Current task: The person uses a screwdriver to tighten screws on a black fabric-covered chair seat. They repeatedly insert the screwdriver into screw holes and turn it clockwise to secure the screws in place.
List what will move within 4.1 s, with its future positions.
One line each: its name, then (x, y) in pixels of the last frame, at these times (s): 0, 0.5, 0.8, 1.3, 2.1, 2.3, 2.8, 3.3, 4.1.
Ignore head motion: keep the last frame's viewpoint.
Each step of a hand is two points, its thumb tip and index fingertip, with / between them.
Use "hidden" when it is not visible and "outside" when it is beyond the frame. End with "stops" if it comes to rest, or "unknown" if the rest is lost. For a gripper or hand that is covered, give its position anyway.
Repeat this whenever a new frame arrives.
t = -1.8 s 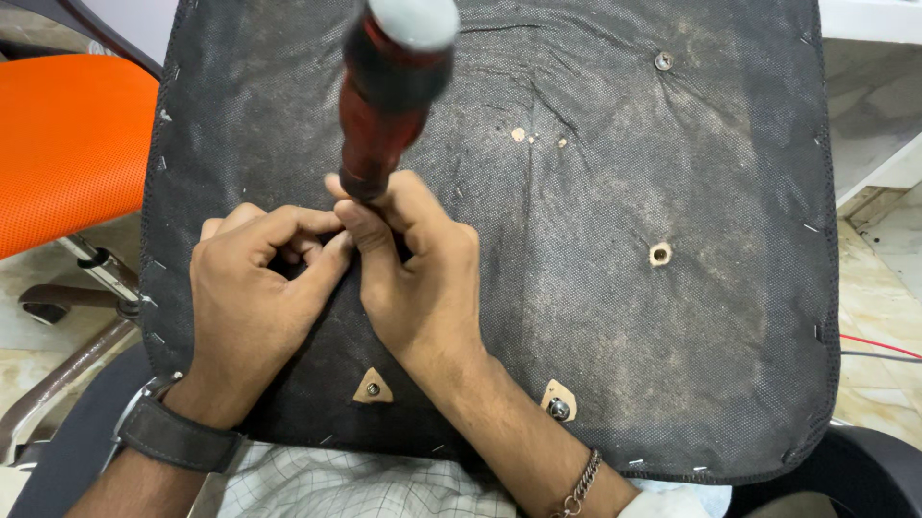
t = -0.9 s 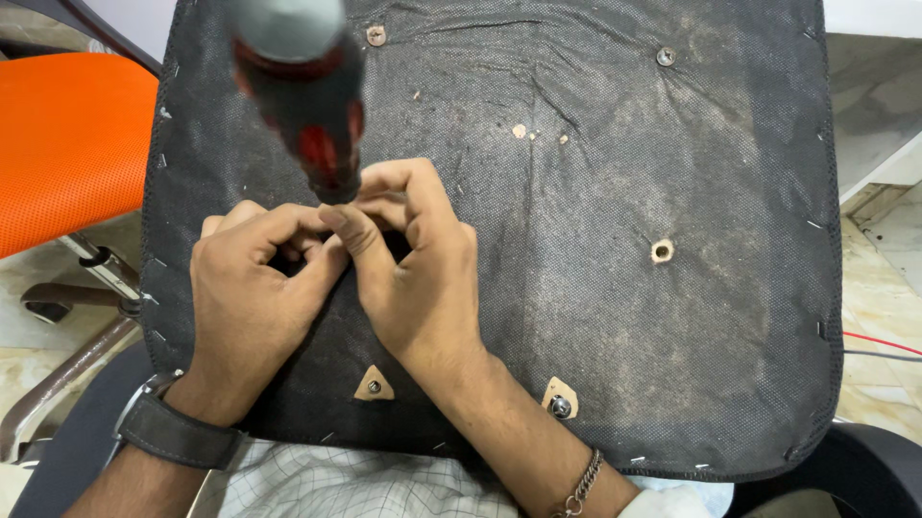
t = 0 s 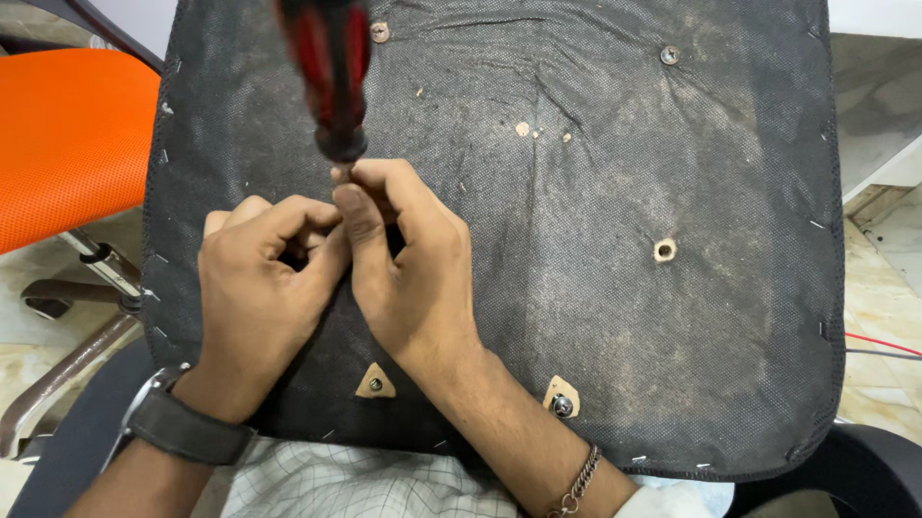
red and black screwdriver: (337, 108) (420, 123) (436, 142) (417, 132) (471, 142) (488, 178) (481, 159) (478, 162) (446, 172)
left hand: (351, 230)/(340, 231) (359, 232)/(347, 223) (359, 232)/(346, 221) (358, 230)/(349, 217) (357, 231)/(346, 211) stops
right hand: (343, 195)/(349, 179) (380, 189)/(374, 162) (383, 182)/(414, 132) (377, 163)/(432, 127) (450, 146)/(470, 159) (457, 186)/(480, 161) (495, 163)/(530, 133) (489, 134)/(508, 112) (468, 162)/(525, 102)

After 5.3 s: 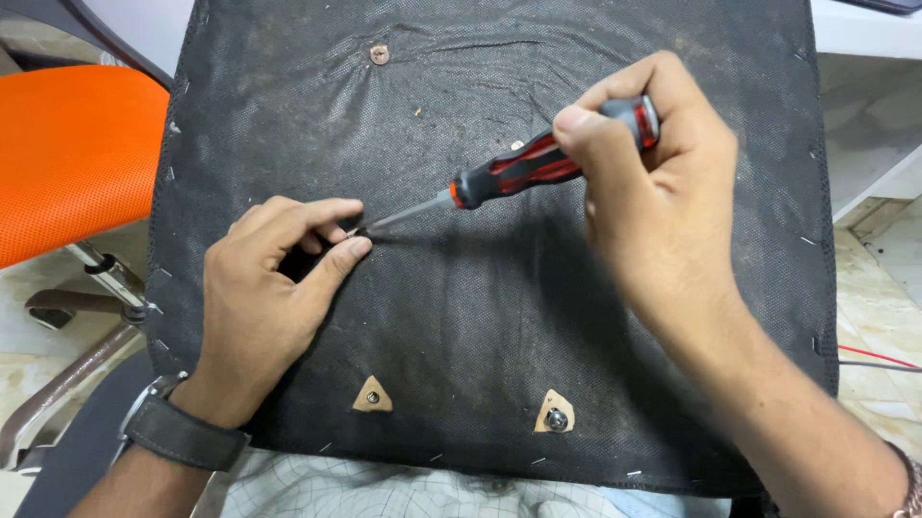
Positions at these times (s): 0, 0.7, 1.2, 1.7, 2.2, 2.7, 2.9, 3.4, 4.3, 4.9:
red and black screwdriver: (501, 176) (471, 178) (455, 195) (476, 177) (454, 165) (340, 125) (359, 134) (346, 141) (367, 134) (466, 160)
left hand: (361, 246)/(356, 216) (361, 251)/(360, 223) (362, 253)/(361, 226) (362, 249)/(362, 219) (362, 253)/(360, 231) (347, 253)/(335, 243) (346, 252)/(337, 243) (347, 250)/(338, 242) (344, 199)/(360, 190) (367, 242)/(348, 197)
right hand: (576, 119)/(588, 129) (522, 119)/(553, 108) (519, 166)/(539, 134) (537, 115)/(559, 118) (419, 167)/(454, 134) (328, 211)/(343, 183) (335, 203)/(354, 206) (339, 207)/(358, 212) (355, 203)/(357, 187) (399, 188)/(391, 194)

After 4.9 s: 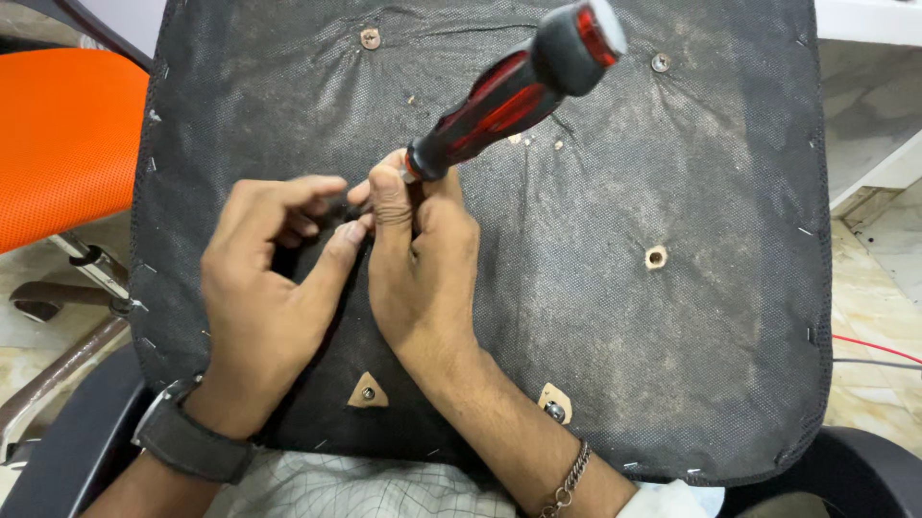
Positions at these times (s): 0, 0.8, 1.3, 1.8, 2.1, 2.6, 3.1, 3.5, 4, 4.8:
red and black screwdriver: (452, 138) (359, 127) (287, 120) (346, 118) (376, 130) (385, 144) (379, 135) (367, 131) (371, 127) (324, 128)
left hand: (350, 228)/(328, 180) (357, 229)/(290, 126) (342, 227)/(227, 120) (345, 230)/(328, 191) (340, 247)/(333, 215) (334, 245)/(325, 192) (341, 242)/(329, 230) (339, 240)/(329, 227) (341, 238)/(326, 223) (336, 234)/(319, 220)
right hand: (380, 171)/(373, 176) (331, 190)/(331, 156) (319, 198)/(340, 185) (339, 191)/(350, 184) (338, 194)/(356, 190) (337, 203)/(352, 186) (338, 194)/(361, 195) (331, 194)/(347, 196) (332, 192)/(351, 196) (323, 201)/(332, 190)

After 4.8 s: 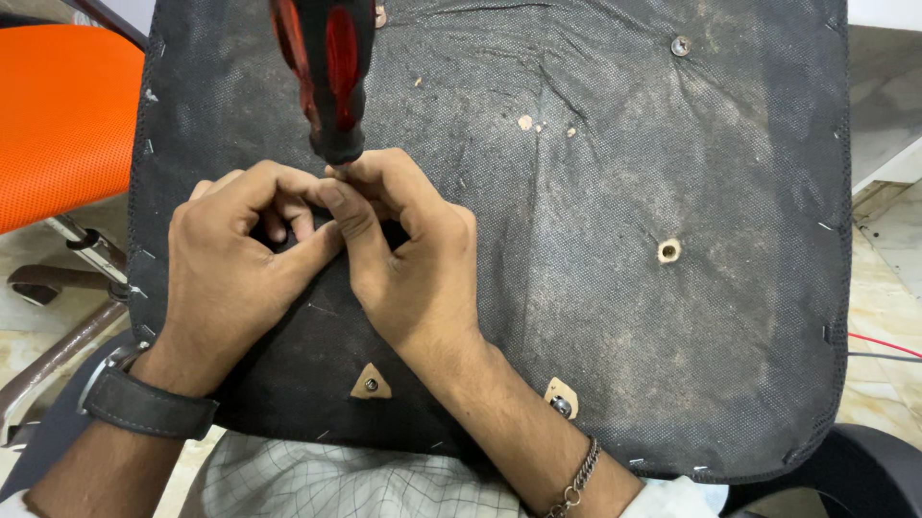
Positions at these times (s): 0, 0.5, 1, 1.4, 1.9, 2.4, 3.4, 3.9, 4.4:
red and black screwdriver: (333, 112) (360, 109) (371, 106) (365, 105) (364, 105) (364, 109) (381, 99) (467, 170) (427, 101)
left hand: (341, 223)/(324, 208) (342, 228)/(330, 210) (343, 226)/(330, 202) (344, 223)/(331, 202) (337, 225)/(327, 197) (345, 225)/(331, 203) (347, 227)/(332, 225) (346, 219)/(326, 208) (343, 234)/(337, 215)
right hand: (330, 187)/(339, 176) (335, 181)/(342, 173) (342, 178)/(342, 164) (341, 180)/(342, 166) (339, 182)/(343, 169) (339, 182)/(351, 163) (350, 178)/(358, 182) (375, 166)/(366, 171) (372, 168)/(372, 176)

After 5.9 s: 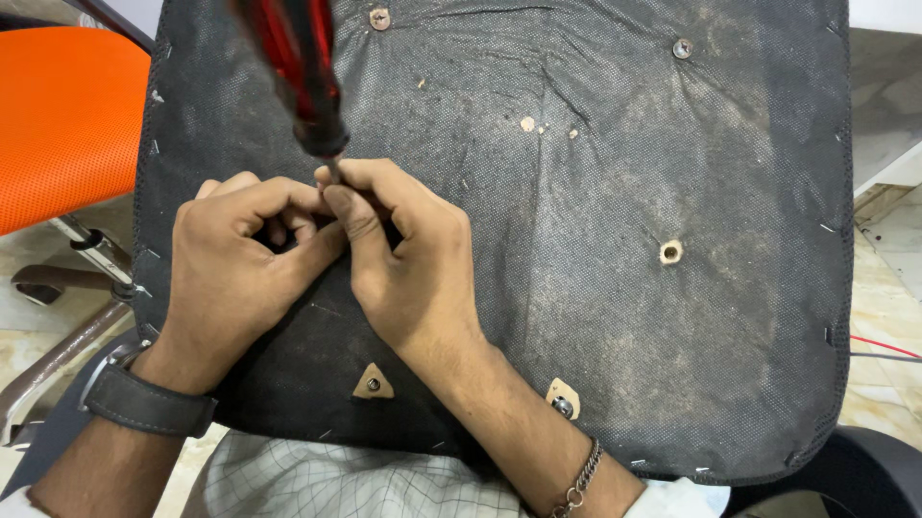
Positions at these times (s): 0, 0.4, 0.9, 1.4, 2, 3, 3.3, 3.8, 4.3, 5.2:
red and black screwdriver: (311, 105) (366, 116) (380, 101) (478, 72) (891, 67) (859, 4) outside outside outside (354, 17)
black fabric-covered chair seat: (496, 180) (496, 180) (496, 180) (496, 180) (460, 149) (468, 156) (487, 157) stops
small metal screw: hidden hidden hidden (326, 205) (326, 205) (326, 205) (333, 203) (344, 200) (345, 199) hidden
left hand: (342, 225)/(323, 218) (342, 229)/(329, 222) (349, 229)/(328, 232) (294, 197)/(265, 171) (124, 83)/(172, 156) (110, 87)/(52, 30) (304, 310)/(310, 222) (323, 230)/(314, 190) (319, 224)/(313, 193) (322, 212)/(300, 194)
right hand: (333, 190)/(328, 177) (331, 181)/(344, 155) (352, 173)/(343, 171) (463, 143)/(451, 171) (874, 102)/(833, 154) (830, 45)/(814, 86) (439, 67)/(426, 102) (325, 65)/(337, 114) (363, 38)/(366, 129) (308, 97)/(303, 149)

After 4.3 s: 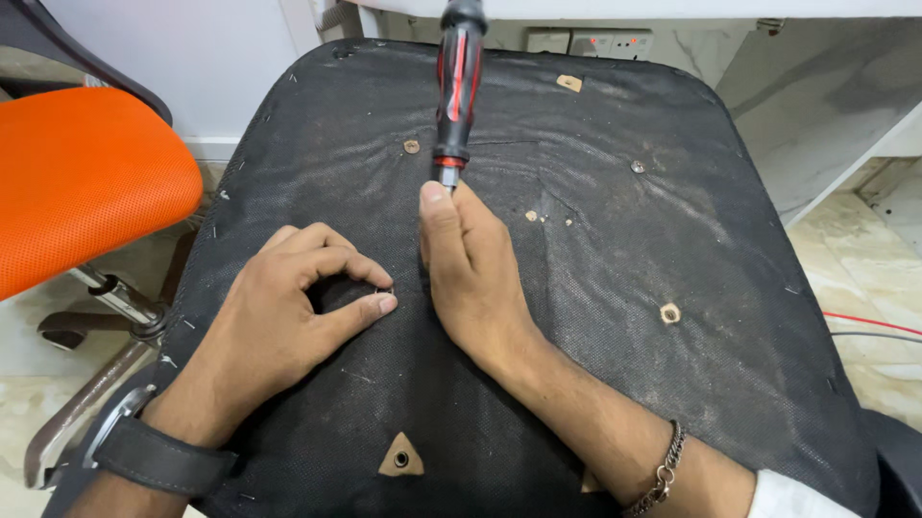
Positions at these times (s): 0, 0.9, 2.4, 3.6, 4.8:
red and black screwdriver: (452, 141) (429, 172) (425, 167) (379, 190) (407, 168)
right hand: (434, 184)/(426, 237) (398, 219)/(384, 252) (387, 225)/(407, 231) (366, 251)/(396, 256) (397, 233)/(377, 235)

